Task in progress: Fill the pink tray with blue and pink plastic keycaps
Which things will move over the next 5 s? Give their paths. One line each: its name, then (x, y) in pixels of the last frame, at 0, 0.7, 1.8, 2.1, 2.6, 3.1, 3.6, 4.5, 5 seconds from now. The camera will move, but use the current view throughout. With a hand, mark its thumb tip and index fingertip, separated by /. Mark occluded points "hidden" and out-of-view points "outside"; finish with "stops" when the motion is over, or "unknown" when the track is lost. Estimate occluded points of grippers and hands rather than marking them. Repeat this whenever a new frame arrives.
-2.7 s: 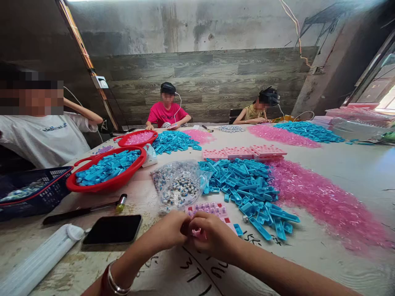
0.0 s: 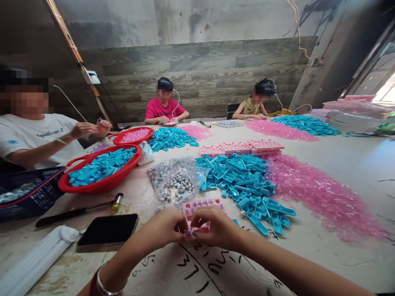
blue plastic keycap: hidden hidden hidden hidden (251, 204) (265, 173) (246, 214) (227, 230) (227, 231)
left hand: (187, 237)/(186, 237) (189, 234)/(181, 239) (184, 234)/(181, 238) (182, 233)/(175, 237) (184, 223)/(178, 229) (169, 203)/(185, 198) (171, 200)/(181, 195) (195, 227)/(205, 223) (199, 236)/(203, 235)
right hand: (190, 236)/(192, 232) (189, 237)/(193, 240) (189, 233)/(191, 237) (195, 233)/(192, 237) (250, 205)/(236, 203) (267, 174)/(250, 167) (247, 230)/(230, 212) (236, 239)/(220, 231) (236, 239)/(221, 233)

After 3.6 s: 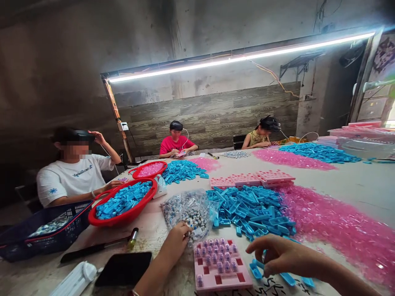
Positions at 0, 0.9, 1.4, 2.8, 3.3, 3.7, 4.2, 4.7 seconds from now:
blue plastic keycap: (264, 257) (247, 277) (247, 279) (249, 278) (251, 257) (252, 257) (251, 257) (221, 262)
left hand: (185, 237)/(195, 232) (211, 269)/(221, 265) (216, 282)/(220, 281) (213, 288)/(223, 281) (214, 285)/(222, 284) (203, 275)/(214, 272) (202, 271)/(211, 274) (202, 271)/(209, 270)
right hand: (268, 277)/(248, 254) (259, 290)/(239, 279) (258, 290)/(240, 281) (261, 287)/(242, 280) (265, 264)/(247, 254) (262, 264)/(247, 254) (259, 263)/(244, 255) (233, 270)/(214, 258)

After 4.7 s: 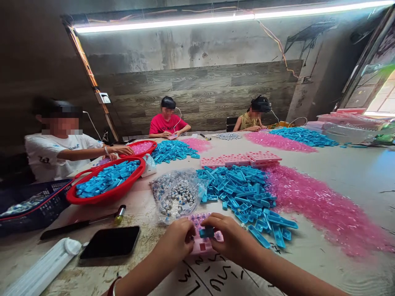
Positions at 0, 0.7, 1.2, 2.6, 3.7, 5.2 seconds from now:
pink keyboard tray: (204, 234) (201, 233) (202, 232) (207, 235) (204, 235) (196, 240)
blue plastic keycap: (207, 233) (200, 233) (194, 238) (225, 214) (225, 214) hidden
left hand: (188, 241)/(195, 240) (187, 242)/(192, 238) (188, 239)/(191, 240) (194, 235)/(193, 236) (191, 236)/(192, 236) (198, 229)/(198, 226)
right hand: (218, 240)/(200, 230) (211, 239)/(197, 232) (199, 239)/(192, 239) (244, 204)/(236, 192) (240, 182)/(233, 177) (201, 227)/(188, 212)

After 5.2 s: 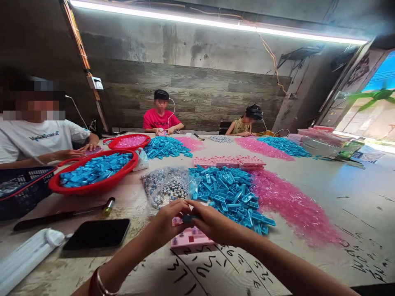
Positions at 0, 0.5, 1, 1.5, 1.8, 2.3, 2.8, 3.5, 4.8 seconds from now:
pink keyboard tray: (190, 234) (190, 234) (189, 227) (186, 226) (185, 225) (188, 225) (186, 225) (188, 228) (192, 228)
blue plastic keycap: (188, 219) (181, 227) (183, 228) (181, 230) (181, 231) (183, 230) (180, 232) hidden (181, 231)
left hand: (190, 222)/(190, 219) (179, 232)/(180, 227) (175, 232)/(181, 232) (174, 232)/(180, 236) (174, 232)/(181, 237) (174, 234)/(181, 236) (177, 236)/(179, 232) (178, 233)/(179, 237) (166, 205)/(175, 200)
right hand: (193, 220)/(182, 206) (191, 231)/(187, 230) (189, 236)/(188, 237) (189, 232)/(185, 241) (190, 233)/(188, 241) (189, 235)/(186, 240) (189, 233)/(188, 238) (185, 237)/(185, 240) (233, 225)/(222, 226)

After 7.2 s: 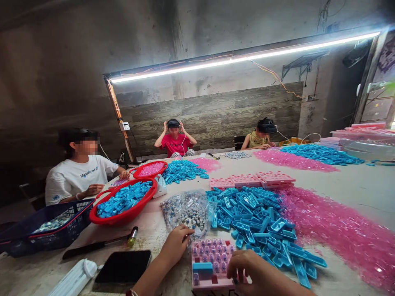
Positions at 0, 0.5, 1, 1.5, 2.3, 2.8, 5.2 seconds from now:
right hand: (244, 287)/(231, 285) (243, 288)/(230, 284) (245, 287)/(229, 283) (245, 288)/(229, 284) (240, 282)/(224, 279) (243, 271)/(233, 273) (242, 245)/(237, 244)

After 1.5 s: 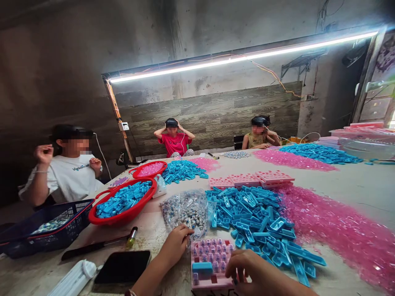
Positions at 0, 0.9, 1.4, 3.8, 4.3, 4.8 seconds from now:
right hand: (244, 287)/(228, 283) (238, 281)/(223, 278) (242, 270)/(232, 273) (241, 244)/(236, 244) (243, 258)/(235, 252) (239, 271)/(225, 262)

